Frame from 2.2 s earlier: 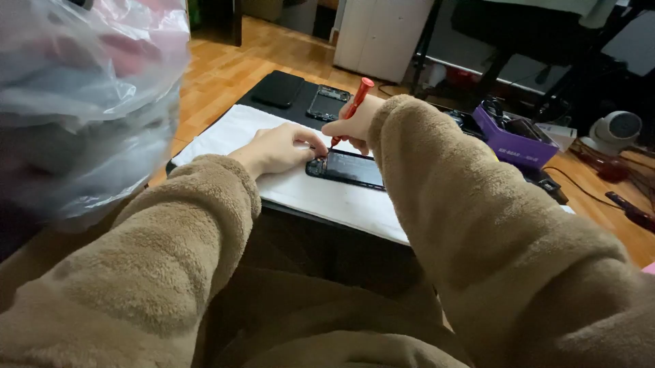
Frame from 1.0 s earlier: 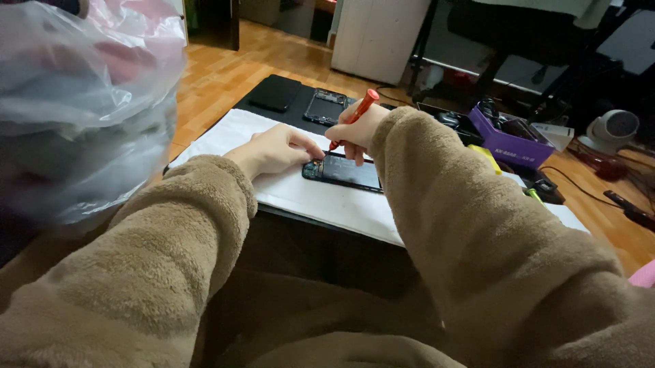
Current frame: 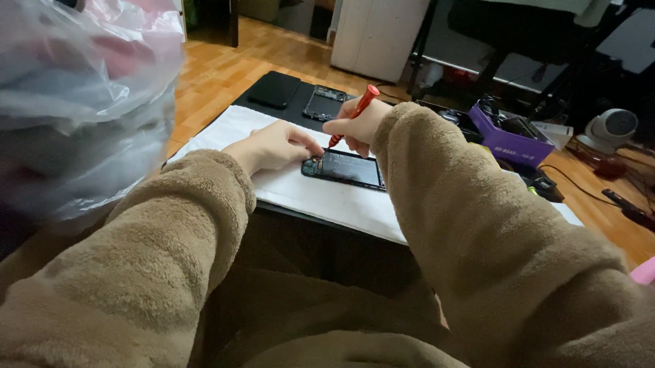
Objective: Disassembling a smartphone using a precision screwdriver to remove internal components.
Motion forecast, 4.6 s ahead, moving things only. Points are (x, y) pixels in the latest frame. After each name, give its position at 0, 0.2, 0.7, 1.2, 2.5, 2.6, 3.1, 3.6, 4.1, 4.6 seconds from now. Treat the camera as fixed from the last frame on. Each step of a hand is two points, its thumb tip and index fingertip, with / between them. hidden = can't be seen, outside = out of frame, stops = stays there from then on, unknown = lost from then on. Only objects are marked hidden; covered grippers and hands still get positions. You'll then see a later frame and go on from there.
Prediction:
red precision screwdriver: (353, 117) (354, 115) (357, 118) (398, 129) (436, 152) stops
left hand: (309, 156)/(324, 153) (308, 155)/(324, 151) (309, 156)/(324, 152) (323, 157)/(326, 156) (325, 151)/(314, 150) (323, 149)/(313, 151) (327, 152)/(311, 155) (327, 148)/(317, 152) (320, 161)/(317, 151) (317, 156)/(316, 150)
right hand: (331, 131)/(337, 137) (332, 140)/(333, 133) (343, 148)/(330, 147) (372, 151)/(364, 144) (411, 156)/(407, 147) stops

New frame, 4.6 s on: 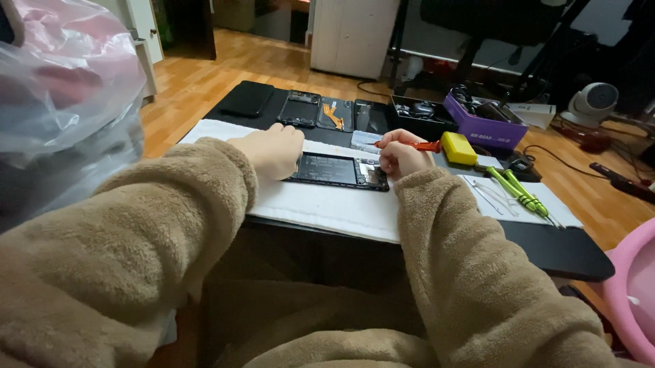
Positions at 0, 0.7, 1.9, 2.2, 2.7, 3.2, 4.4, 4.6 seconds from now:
red precision screwdriver: (407, 145) (409, 140) (376, 135) (377, 138) (379, 137) (372, 124) (322, 114) (311, 112)
left hand: (290, 162)/(290, 156) (271, 137)/(273, 130) (346, 134)/(353, 130) (361, 139)/(368, 138) (336, 117)/(335, 110) (286, 145)/(288, 142) (296, 157)/(295, 148) (294, 157)/(294, 149)
right hand: (383, 152)/(378, 144) (403, 120)/(384, 130) (363, 137)/(362, 128) (363, 140)/(364, 126) (364, 137)/(369, 129) (366, 129)/(353, 114) (304, 114)/(303, 136) (287, 122)/(299, 137)

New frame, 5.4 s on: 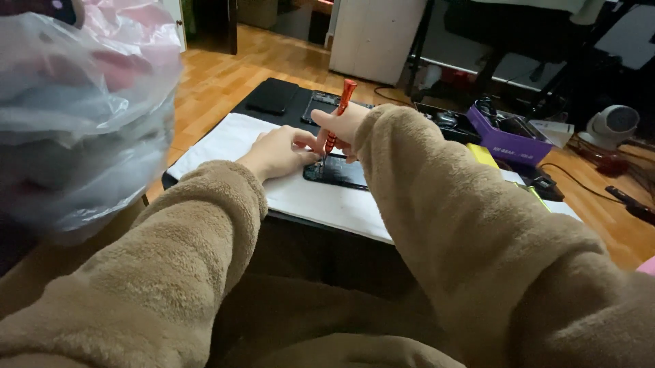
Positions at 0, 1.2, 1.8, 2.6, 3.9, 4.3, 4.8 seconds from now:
right hand: (309, 113)/(316, 143) (325, 141)/(340, 145) (321, 145)/(318, 146) (340, 150)/(327, 156) (339, 150)/(325, 161) (318, 140)/(323, 136) (340, 149)/(329, 153)

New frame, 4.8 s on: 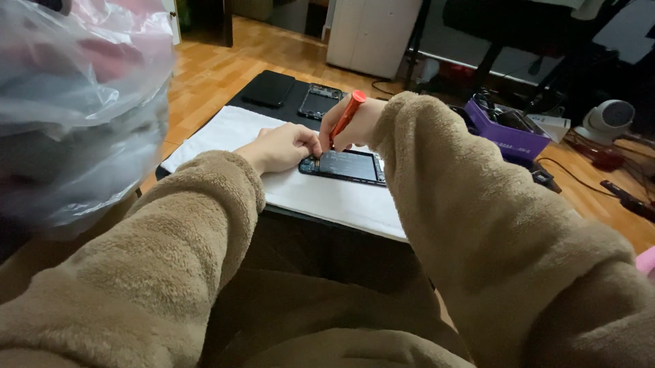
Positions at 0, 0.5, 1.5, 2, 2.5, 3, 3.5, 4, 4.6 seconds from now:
red precision screwdriver: (345, 118) (382, 117) (431, 149) (430, 148) (427, 149) (427, 149) (423, 148) stops
left hand: (308, 149)/(321, 158) (309, 149)/(322, 150) (315, 166)/(317, 162) (329, 157)/(314, 154) (333, 158)/(315, 162) (329, 159)/(318, 164) (326, 158)/(315, 165) (319, 155)/(313, 162) (316, 157)/(326, 158)
right hand: (338, 143)/(327, 148) (362, 134)/(349, 127) (408, 149)/(403, 139) (409, 151)/(404, 139) (407, 151)/(401, 142) (404, 152)/(398, 143) stops

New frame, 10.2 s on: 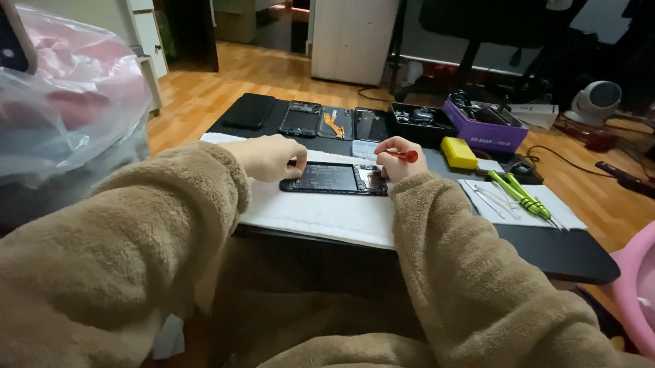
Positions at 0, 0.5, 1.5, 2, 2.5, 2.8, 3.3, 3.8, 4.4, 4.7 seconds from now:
red precision screwdriver: (400, 154) (399, 155) (359, 111) (322, 124) (318, 125) (306, 123) (316, 130) (315, 128) (319, 122) (323, 126)
left hand: (299, 174)/(298, 174) (293, 173)/(296, 175) (289, 166)/(289, 163) (289, 165)/(298, 166) (284, 167)/(298, 170) (282, 169)/(298, 174) (282, 169)/(293, 177) (292, 172)/(292, 176) stops
right hand: (380, 159)/(375, 151) (379, 160)/(374, 151) (327, 121)/(330, 134) (303, 135)/(307, 143) (298, 138)/(304, 145) (290, 145)/(296, 146) (288, 144)/(295, 154) (303, 158)/(305, 157) (300, 141)/(306, 147) (304, 138)/(309, 141)

